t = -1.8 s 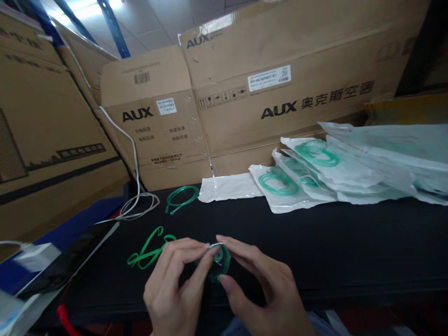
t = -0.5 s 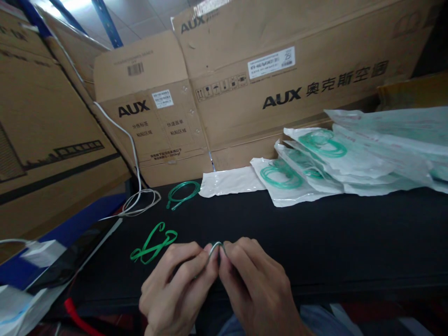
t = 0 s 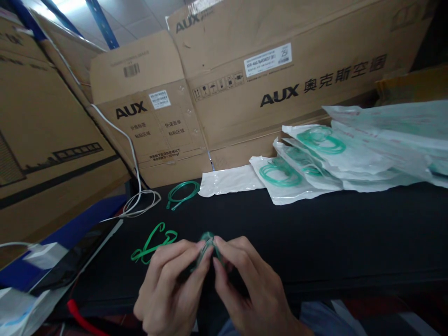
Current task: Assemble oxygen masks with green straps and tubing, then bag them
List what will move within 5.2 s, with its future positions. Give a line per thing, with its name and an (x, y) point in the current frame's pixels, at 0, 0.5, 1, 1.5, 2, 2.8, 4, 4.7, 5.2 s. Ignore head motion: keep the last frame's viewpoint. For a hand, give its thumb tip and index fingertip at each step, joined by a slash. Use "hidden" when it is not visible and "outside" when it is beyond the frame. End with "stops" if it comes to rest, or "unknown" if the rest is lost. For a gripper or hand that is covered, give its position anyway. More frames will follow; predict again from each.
clear green oxygen mask: (208, 246) (212, 252) (213, 251) (213, 249) (209, 262) (229, 233) (238, 239) (243, 245) (243, 247)
green elastic strap: (152, 245) (152, 245) (152, 245) (152, 245) (152, 245) (152, 245) (152, 245) (182, 251) (183, 257)
left hand: (200, 247)/(199, 248) (202, 251)/(207, 244) (205, 250)/(209, 246) (204, 249)/(209, 247) (198, 258)/(201, 265) (221, 243)/(230, 239) (228, 254)/(232, 255) (181, 252)/(194, 259) (163, 232)/(162, 220)
right hand: (222, 263)/(210, 246) (225, 267)/(210, 252) (226, 267)/(213, 263) (224, 260)/(211, 262) (218, 264)/(201, 245) (232, 232)/(234, 218) (235, 236)/(239, 217) (240, 238)/(243, 214) (240, 241)/(240, 216)

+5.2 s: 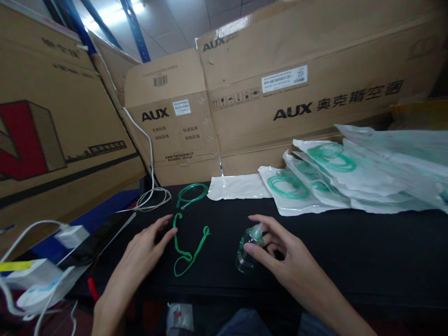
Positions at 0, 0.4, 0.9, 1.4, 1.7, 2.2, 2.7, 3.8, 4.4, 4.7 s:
clear green oxygen mask: (249, 249) (249, 249) (250, 246) (253, 231) (258, 225) (254, 230) (253, 228) (252, 231) (249, 232) (246, 234)
green elastic strap: (189, 254) (187, 259) (187, 265) (219, 260) (228, 265) (232, 273) (234, 275) (237, 276) (240, 277) (241, 277)
left hand: (174, 228)/(172, 217) (187, 230)/(196, 221) (196, 243)/(200, 245) (226, 222)/(227, 222) (233, 231)/(239, 228) (236, 238)/(241, 237) (239, 241)/(244, 242) (238, 245)/(246, 248) (244, 248)/(244, 219) (245, 250)/(248, 234)
right hand: (246, 243)/(247, 221) (246, 244)/(248, 220) (249, 240)/(250, 217) (255, 238)/(256, 219) (261, 224)/(263, 216) (255, 226)/(258, 223) (256, 227)/(254, 221) (247, 246)/(258, 234) (245, 243)/(245, 227) (250, 241)/(248, 232)

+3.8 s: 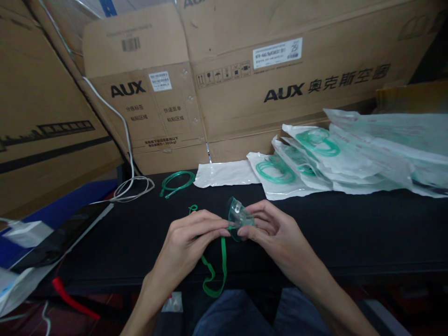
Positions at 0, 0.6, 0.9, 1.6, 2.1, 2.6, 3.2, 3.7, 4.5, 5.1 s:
clear green oxygen mask: (239, 217) (236, 218) (233, 221) (234, 228) (234, 232) (233, 235) (234, 235) (229, 230) (230, 229) (228, 223)
green elastic strap: (222, 264) (226, 265) (226, 265) (227, 265) (228, 265) (228, 268) (231, 270) (226, 277) (218, 276) (205, 267)
left hand: (224, 232)/(233, 234) (230, 235)/(231, 205) (232, 236)/(235, 221) (234, 239)/(237, 225) (233, 236)/(237, 224) (234, 238)/(233, 227) (227, 235)/(231, 228) (225, 234)/(231, 228) (223, 231)/(227, 226) (221, 229)/(226, 222)
right hand: (234, 233)/(245, 219) (232, 229)/(232, 213) (237, 228)/(235, 218) (239, 229)/(233, 232) (244, 224)/(237, 231) (243, 227)/(237, 234) (249, 223)/(243, 233) (238, 231)/(238, 223) (252, 227)/(248, 233) (247, 224)/(246, 232)

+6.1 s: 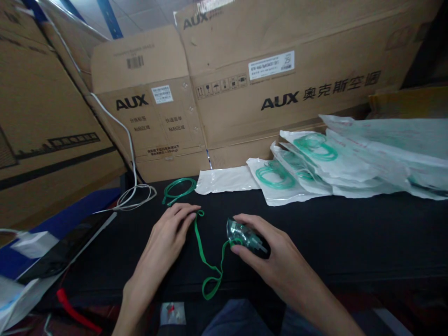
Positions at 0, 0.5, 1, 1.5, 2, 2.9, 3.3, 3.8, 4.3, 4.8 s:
clear green oxygen mask: (243, 236) (244, 236) (244, 237) (248, 227) (253, 225) (246, 237) (237, 235) (243, 244) (248, 248) (250, 242)
green elastic strap: (210, 268) (222, 286) (225, 284) (238, 278) (240, 258) (237, 263) (231, 254) (230, 252) (233, 259) (236, 241)
left hand: (195, 215)/(201, 210) (207, 227)/(210, 227) (209, 231)/(214, 232) (221, 233)/(220, 231) (225, 230)/(229, 225) (226, 233)/(232, 227) (221, 229)/(230, 224) (224, 237)/(239, 227) (236, 244)/(244, 232) (228, 232)/(234, 222)
right hand: (237, 245)/(232, 221) (237, 247)/(230, 228) (236, 247)/(228, 227) (243, 240)/(240, 210) (240, 242)/(256, 219) (236, 251)/(241, 233) (243, 235)/(239, 240) (242, 237)/(237, 231) (245, 231)/(242, 236) (255, 225)/(251, 230)

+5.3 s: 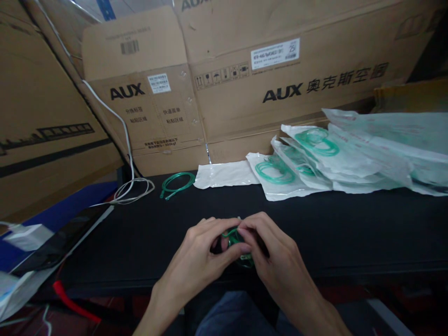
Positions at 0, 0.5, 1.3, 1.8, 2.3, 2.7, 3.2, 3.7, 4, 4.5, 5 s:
clear green oxygen mask: (239, 242) (238, 238) (232, 223) (242, 223) (255, 216) (252, 209) (270, 203) (274, 208) (272, 210) (265, 216) (256, 226)
green elastic strap: (230, 238) (226, 237) (223, 228) (226, 243) (238, 226) (242, 219) (257, 222) (268, 238) (271, 243) (274, 254) (269, 256)
coiled green tubing: (177, 184) (177, 184) (177, 184) (177, 184) (177, 184) (177, 184) (177, 184) (178, 185) (178, 208) (197, 226) (203, 243)
left hand: (247, 249)/(244, 226) (234, 238)/(238, 229) (223, 227)/(227, 224) (228, 235)/(234, 232) (226, 228)/(243, 213) (237, 228)/(248, 228) (230, 210)/(240, 206) (178, 195)/(174, 194) (173, 217)/(182, 206) (224, 241)/(223, 221) (214, 218)/(223, 204)
right hand: (245, 231)/(239, 238) (251, 225)/(246, 233) (250, 230)/(239, 230) (235, 235)/(237, 215) (248, 218)/(246, 216) (252, 203)/(247, 195) (255, 199)/(262, 195) (259, 207)/(261, 202) (257, 209)/(258, 207) (248, 219)/(250, 205) (242, 236)/(240, 222)

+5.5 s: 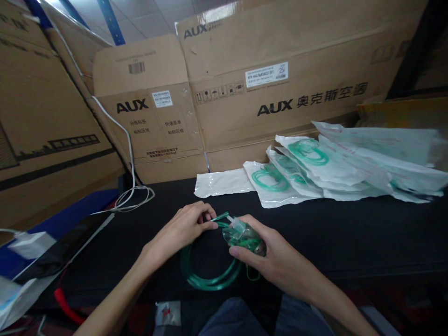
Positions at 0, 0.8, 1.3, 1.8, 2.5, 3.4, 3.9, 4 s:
clear green oxygen mask: (242, 237) (233, 228) (242, 210) (243, 214) (245, 218) stops
green elastic strap: (252, 259) (249, 252) (248, 223) (251, 222) (254, 226) (253, 230) (252, 227) (252, 226)
coiled green tubing: (211, 258) (209, 260) (213, 248) (216, 251) stops
left hand: (217, 224)/(214, 222) (224, 224)/(230, 223) (217, 216)/(218, 215) (218, 215)/(220, 214) (222, 216)/(225, 215) (226, 220)/(228, 220) (225, 219)/(227, 215) (224, 218)/(226, 214)
right hand: (230, 249)/(226, 236) (226, 249)/(222, 235) (227, 212)/(235, 212) (233, 203)/(244, 216) (236, 213)/(239, 221) (232, 217)/(236, 225) (231, 212)/(238, 222) (232, 211)/(237, 221)

